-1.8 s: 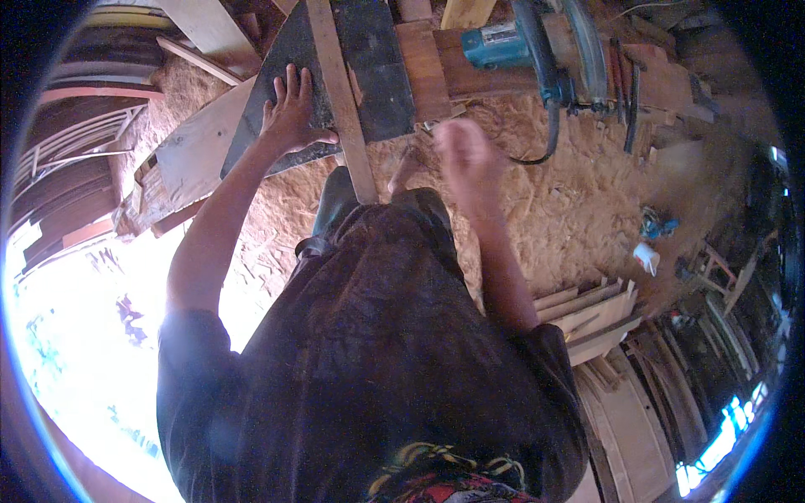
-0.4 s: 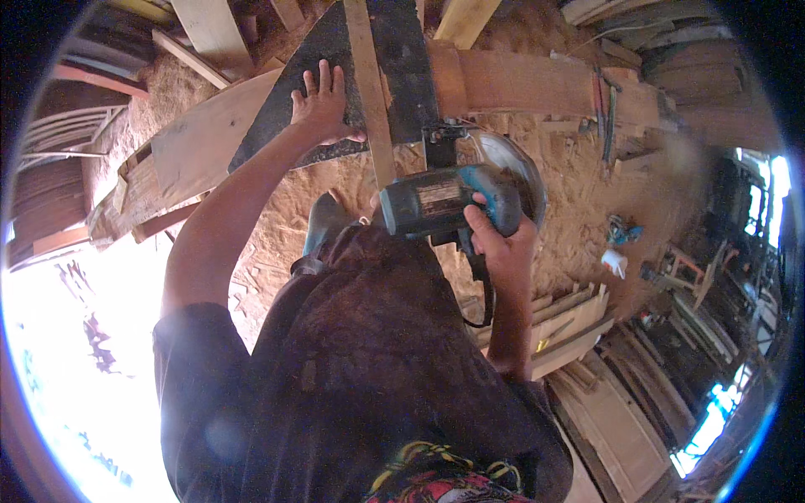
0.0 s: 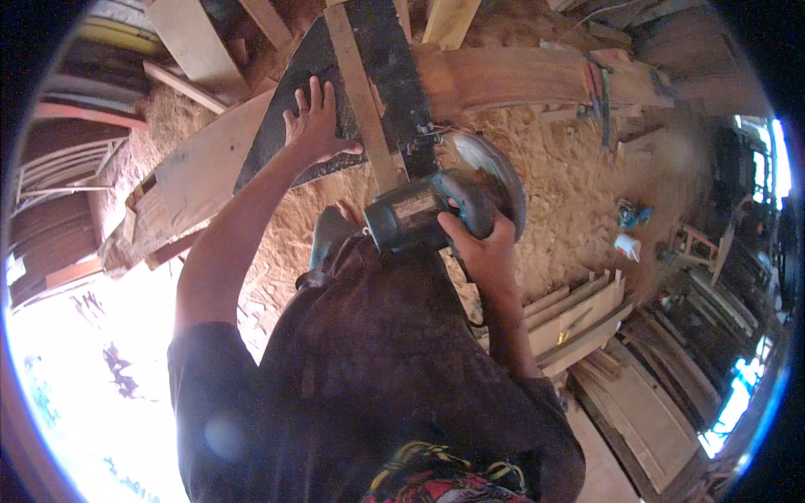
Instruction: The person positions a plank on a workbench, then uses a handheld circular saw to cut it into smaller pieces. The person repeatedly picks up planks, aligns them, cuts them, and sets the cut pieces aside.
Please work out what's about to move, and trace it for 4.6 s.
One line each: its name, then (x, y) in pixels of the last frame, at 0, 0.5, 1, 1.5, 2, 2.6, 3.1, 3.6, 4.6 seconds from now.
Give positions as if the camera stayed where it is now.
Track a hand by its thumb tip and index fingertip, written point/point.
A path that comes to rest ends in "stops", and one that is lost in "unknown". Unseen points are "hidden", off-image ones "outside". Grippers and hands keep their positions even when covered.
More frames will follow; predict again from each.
blue circular saw: (447, 201) (543, 107) (542, 74) (515, 65) (539, 82) stops
black saw guide board with wooden strip: (346, 101) (343, 95) (340, 99) (342, 99) (340, 95) (324, 94) (327, 95) (332, 93) (339, 95)
left hand: (359, 152)/(327, 83) (354, 159)/(321, 87) (351, 163)/(317, 90) (349, 156)/(316, 85) (344, 153)/(310, 83) (264, 81)/(253, 76) (266, 83)/(259, 85) (273, 83)/(263, 83) (318, 138)/(306, 73)
right hand: (447, 213)/(457, 199) (537, 107)/(552, 106) (520, 55)/(544, 64) (525, 47)/(545, 43) (400, 151)/(404, 158) (356, 153)/(359, 157) (362, 155)/(363, 160) (362, 162)/(364, 157) (365, 157)/(366, 165)

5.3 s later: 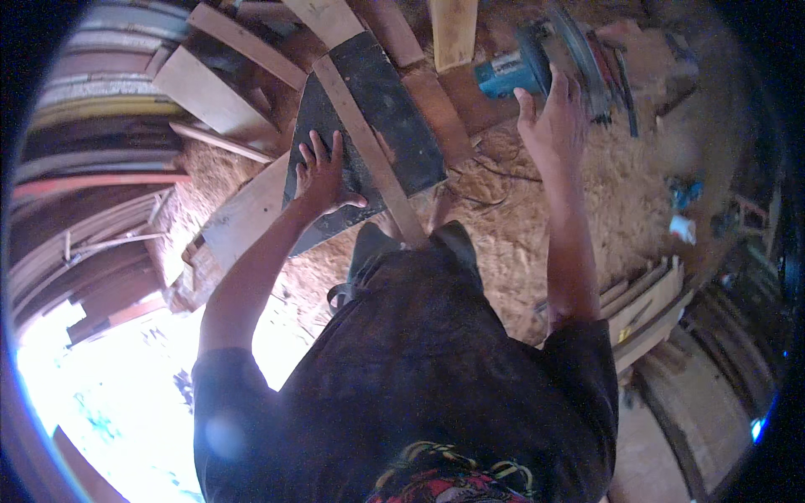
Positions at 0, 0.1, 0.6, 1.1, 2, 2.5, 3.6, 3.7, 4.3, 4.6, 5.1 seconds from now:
blue circular saw: (541, 69) (536, 65) (552, 85) (473, 230) (433, 211) (417, 193) (386, 146) (384, 143) (362, 111) (356, 102) (332, 71)
black saw guide board with wooden strip: (358, 141) (361, 140) (367, 138) (372, 146) (370, 141) (368, 135) (363, 133) (363, 132) (348, 113) (383, 165) (374, 161)
left hand: (362, 204)/(336, 130) (362, 206)/(335, 133) (370, 199)/(346, 125) (371, 194)/(345, 123) (375, 197)/(347, 124) (373, 195)/(349, 126) (379, 205)/(354, 136) (378, 206)/(354, 136) (376, 210)/(358, 150) (377, 210)/(357, 155) (374, 206)/(348, 134)
right hand: (522, 84)/(553, 64) (515, 74)/(546, 55) (563, 75)/(568, 79) (478, 241)/(486, 224) (425, 239)/(439, 234) (410, 217)/(425, 213) (376, 163)/(394, 159) (374, 161)/(393, 156) (349, 125)/(368, 116) (341, 110)/(362, 106) (319, 68)/(334, 66)

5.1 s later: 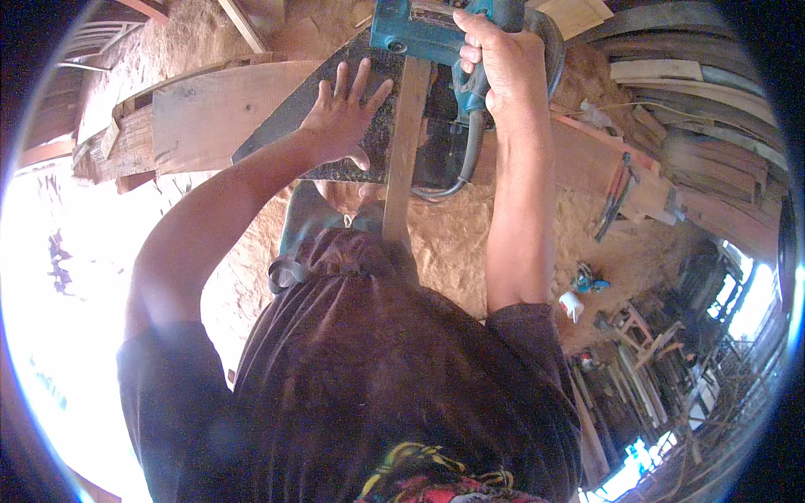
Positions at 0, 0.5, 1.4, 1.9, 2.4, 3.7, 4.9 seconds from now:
blue circular saw: (468, 35) (584, 120) (586, 161) (600, 183) stops
black saw guide board with wooden strip: (392, 123) (404, 103) (408, 101) (407, 102) (397, 103) (442, 146) (608, 322)
wide wooden plank with tenon: (216, 116) (216, 116) (216, 116) (216, 116) (216, 116) (233, 110) (333, 86)
small wooden offcut: hidden (485, 134) (485, 134) (476, 131) (508, 169) hidden hidden
left hand: (360, 163)/(388, 81) (355, 160)/(386, 75) (343, 160)/(373, 74) (339, 156)/(367, 70) (347, 149)/(375, 70) (262, 144)/(245, 114) (276, 104)/(317, 61)
right hand: (457, 21)/(469, 31) (587, 118)/(592, 118) (574, 144)/(590, 153) (468, 154)/(491, 152) (496, 206)/(497, 204) (429, 216)/(430, 218) (546, 329)/(538, 329)

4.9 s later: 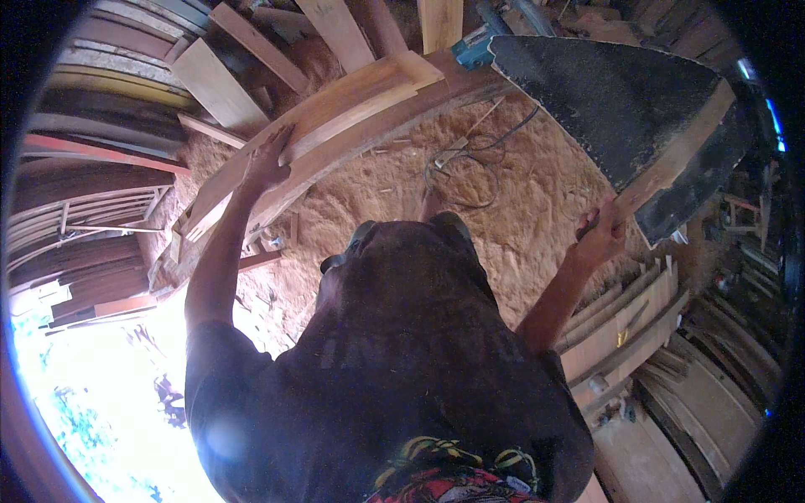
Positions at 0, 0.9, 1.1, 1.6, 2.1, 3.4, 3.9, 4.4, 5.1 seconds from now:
black saw guide board with wooden strip: (642, 126) (650, 140) (648, 134) (663, 140) (635, 100) (307, 157) stops
wide wooden plank with tenon: (308, 132) (312, 147) (313, 134) (314, 130) (322, 131) (192, 281) (222, 329) (231, 325) (220, 328)
left hand: (281, 166)/(288, 123) (328, 178)/(318, 136) (332, 166)/(316, 127) (296, 123)/(286, 115) (298, 150)/(284, 138) (241, 279)/(217, 304) (260, 297)/(252, 322) (269, 295)/(258, 323) (262, 336)/(255, 380)
right hand: (609, 197)/(604, 205) (613, 209)/(607, 225) (613, 207)/(607, 225) (632, 223)/(626, 236) (612, 199)/(610, 209) (264, 258)/(244, 228) (248, 342)/(231, 327) (255, 341)/(235, 327) (237, 325)/(228, 315)

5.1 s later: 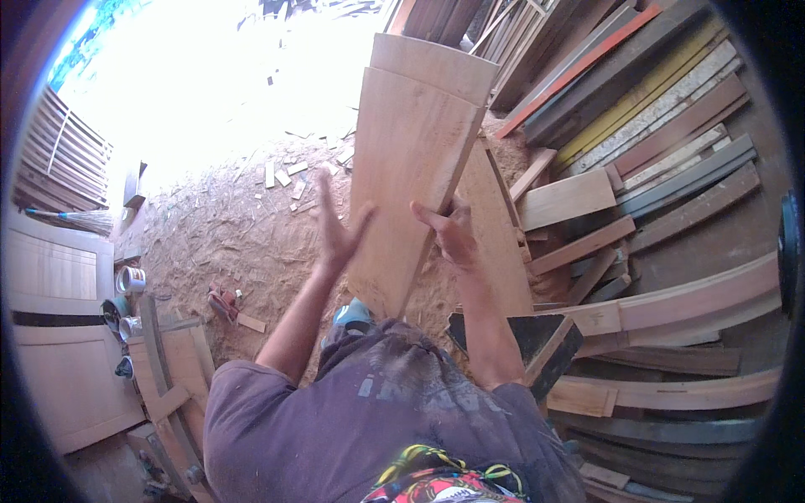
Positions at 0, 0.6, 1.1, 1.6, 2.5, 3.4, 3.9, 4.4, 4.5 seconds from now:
wide wooden plank with tenon: (405, 170) (384, 138) (395, 155) (381, 166) (415, 142) (435, 172) (432, 173) (431, 175) (443, 177)
left hand: (375, 210)/(326, 173) (386, 170)/(372, 167) (411, 180)/(384, 163) (397, 187)/(365, 165) (393, 174)/(397, 143) (422, 139)/(437, 149) (418, 139)/(432, 152) (418, 141)/(429, 152) (423, 147)/(424, 159)
right hand: (411, 204)/(416, 189) (364, 223)/(389, 179) (376, 232)/(383, 220) (365, 243)/(373, 224) (428, 214)/(435, 196) (411, 221)/(432, 213) (410, 218)/(431, 212) (409, 221)/(431, 212) (419, 229)/(442, 219)

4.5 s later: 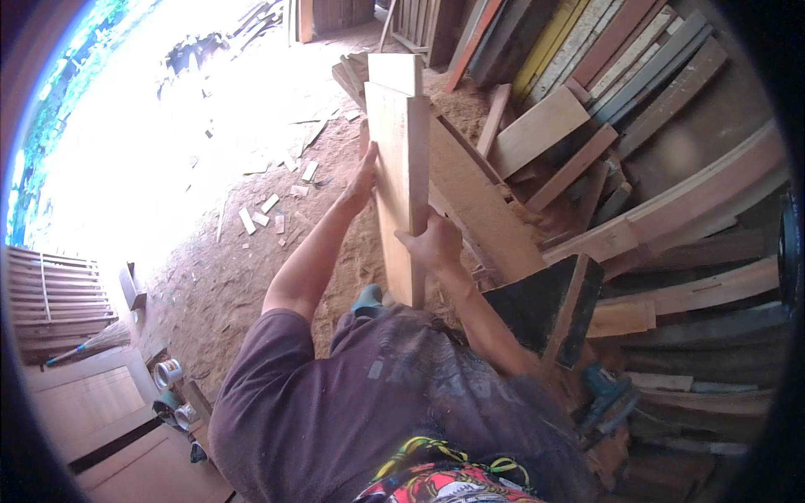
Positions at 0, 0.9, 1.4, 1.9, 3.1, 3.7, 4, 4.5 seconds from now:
black saw guide board with wooden strip: (551, 308) (551, 308) (547, 313) (592, 403) (559, 434) (535, 278) (541, 281) (545, 285)
wide wooden plank with tenon: (400, 176) (517, 194) (527, 233) (555, 279) (532, 286) (533, 260) stops
left hand: (372, 146)/(380, 153) (465, 151)/(443, 163) (489, 191)/(464, 169) (533, 215)/(510, 191) (531, 236)/(537, 225) (543, 221)/(537, 218) (538, 223)/(540, 218) (536, 225)/(537, 217)
right hand: (399, 233)/(418, 212) (513, 278)/(525, 275) (528, 355)/(520, 363) (552, 442)/(545, 444) (515, 448)/(503, 438) (516, 311)/(492, 311) (516, 311)/(497, 308) (515, 313)/(494, 319)

